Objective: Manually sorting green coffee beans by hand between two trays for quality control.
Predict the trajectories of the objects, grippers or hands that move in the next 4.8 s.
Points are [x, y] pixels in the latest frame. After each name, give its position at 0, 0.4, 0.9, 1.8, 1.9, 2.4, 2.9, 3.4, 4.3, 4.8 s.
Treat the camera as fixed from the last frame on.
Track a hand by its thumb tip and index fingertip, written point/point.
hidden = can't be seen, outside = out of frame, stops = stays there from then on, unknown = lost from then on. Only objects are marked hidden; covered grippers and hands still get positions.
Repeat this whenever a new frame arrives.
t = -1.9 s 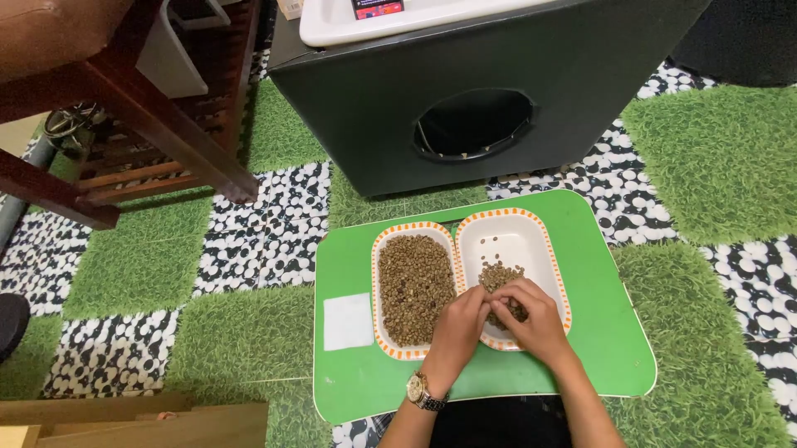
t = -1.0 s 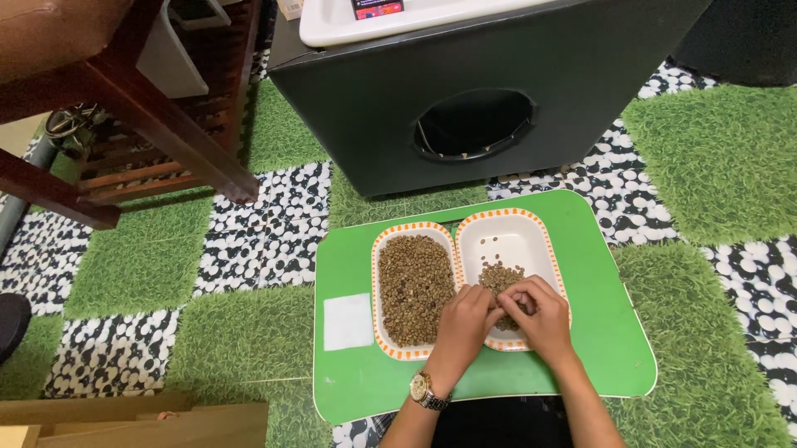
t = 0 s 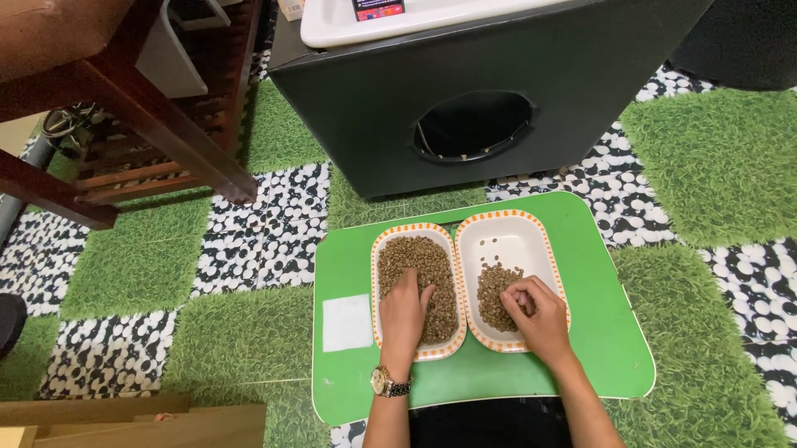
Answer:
pinch of green coffee beans: hidden hidden [415, 283] [489, 300] stops
left hand: [432, 287]/[417, 276] [425, 284]/[421, 287] [420, 287]/[424, 290] [486, 307]/[488, 301] [491, 307]/[491, 302] [491, 308]/[491, 300] [486, 304]/[489, 294] [488, 305]/[491, 298] [489, 307]/[490, 296] [491, 308]/[489, 303]
right hand: [502, 295]/[506, 299] [500, 295]/[504, 299] [498, 298]/[502, 300] [494, 307]/[493, 304] [494, 306]/[495, 303] [499, 304]/[498, 299] [502, 305]/[498, 298] [502, 304]/[498, 298] [499, 307]/[499, 292] [493, 310]/[492, 299]

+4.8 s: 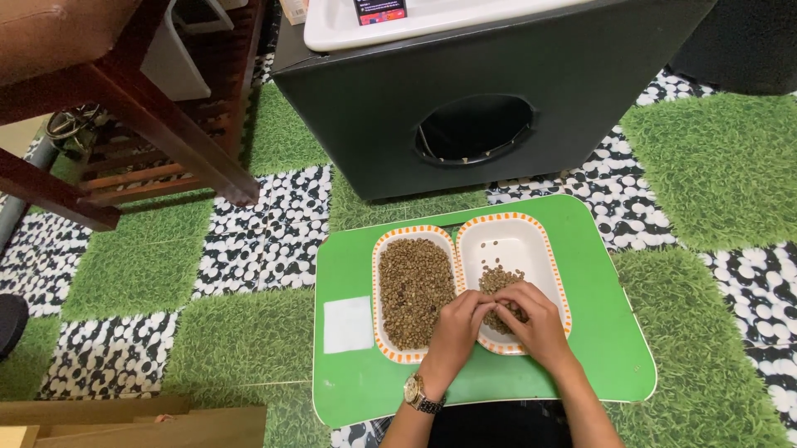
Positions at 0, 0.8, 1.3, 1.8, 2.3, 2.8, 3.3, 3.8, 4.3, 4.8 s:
left hand: [493, 308]/[491, 303] [422, 277]/[422, 272] [415, 281]/[419, 280] [461, 298]/[457, 300] [493, 317]/[487, 316] [468, 296]/[457, 303] [419, 278]/[416, 289] [423, 271]/[416, 258] [413, 267]/[418, 256] [428, 280]/[429, 286]
right hand: [494, 310]/[493, 299] [509, 303]/[510, 309] [504, 298]/[513, 311] [499, 305]/[499, 305] [495, 317]/[491, 310] [501, 309]/[498, 302] [501, 305]/[502, 302] stops

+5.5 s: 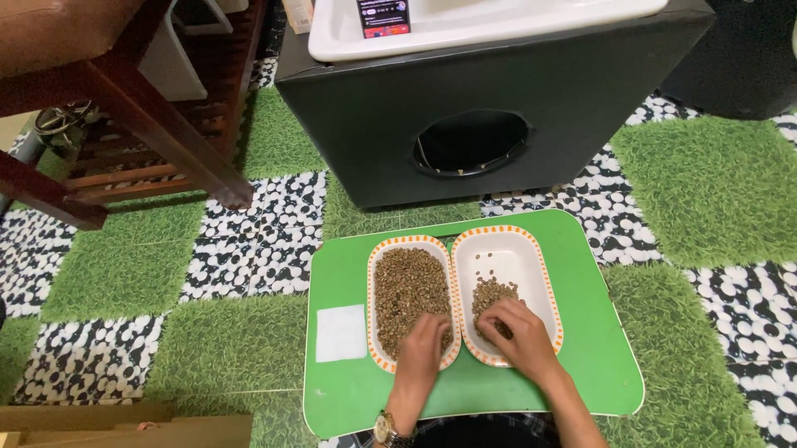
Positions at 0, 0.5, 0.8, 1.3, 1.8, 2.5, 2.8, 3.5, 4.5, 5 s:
pinch of green coffee beans: [446, 324] [482, 315] [489, 311] [493, 310] hidden hidden hidden hidden hidden hidden
pinch of green coffee beans: hidden hidden hidden hidden hidden [434, 321] [459, 318] [489, 315] [506, 308] hidden
left hand: [446, 326]/[448, 319] [480, 324]/[481, 316] [480, 324]/[485, 310] [487, 318]/[489, 309] [436, 326]/[439, 318] [435, 323]/[433, 328] [462, 317]/[450, 334] [492, 323]/[483, 329] [504, 318]/[499, 313] [443, 281]/[427, 275]
right hand: [479, 327]/[481, 325] [485, 320]/[485, 318] [493, 316]/[493, 310] [498, 314]/[499, 306] [457, 322]/[457, 316] [438, 331]/[437, 320] [464, 319]/[462, 316] [487, 320]/[492, 324] [510, 308]/[514, 308] [509, 308]/[510, 304]

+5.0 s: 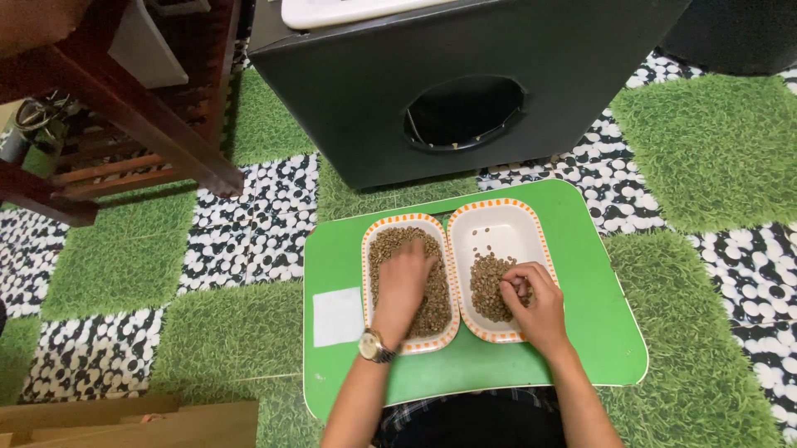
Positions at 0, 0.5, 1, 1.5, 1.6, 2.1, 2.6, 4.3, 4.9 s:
left hand: [435, 259]/[419, 254] [403, 260]/[409, 243] [392, 273]/[405, 253] [399, 280]/[421, 262] [403, 281]/[422, 264] [483, 289]/[494, 282] [486, 290]/[490, 285] [424, 271]/[417, 262] [400, 282]/[394, 278]

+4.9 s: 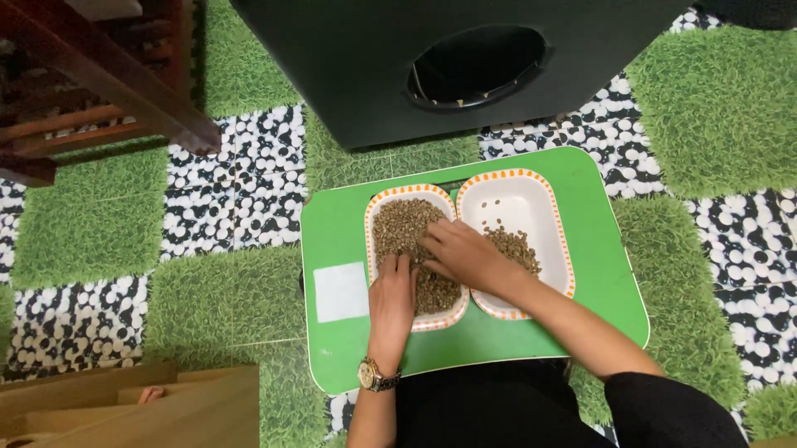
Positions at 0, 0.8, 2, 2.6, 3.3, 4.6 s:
left hand: [416, 267]/[409, 262] [417, 276]/[417, 278] [507, 262]/[517, 258] [440, 288]/[433, 284] [405, 294]/[398, 281] [408, 295]/[403, 301]
right hand: [424, 260]/[432, 245] [422, 259]/[424, 250] [526, 247]/[525, 243] [509, 272]/[516, 254] [443, 288]/[444, 269] [412, 289]/[415, 284]

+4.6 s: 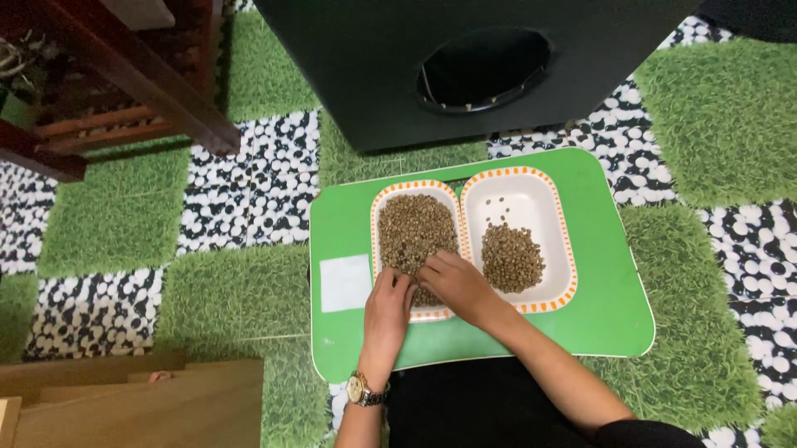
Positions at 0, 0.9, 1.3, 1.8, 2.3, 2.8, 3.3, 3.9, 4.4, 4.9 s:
left hand: [418, 286]/[413, 293] [462, 288]/[452, 291] [532, 279]/[520, 277] [473, 278]/[461, 278] [420, 295]/[413, 289] [417, 292]/[415, 292] [410, 298]/[415, 288] [420, 287]/[420, 285] [419, 289]/[420, 288] [457, 287]/[451, 289]
right hand: [422, 282]/[425, 278] [500, 268]/[499, 262] [533, 255]/[527, 252] [531, 260]/[528, 247] [445, 301]/[448, 284] [434, 294]/[437, 287] [438, 294]/[437, 285] [435, 290]/[435, 283] [437, 291]/[434, 284] [494, 269]/[493, 262]

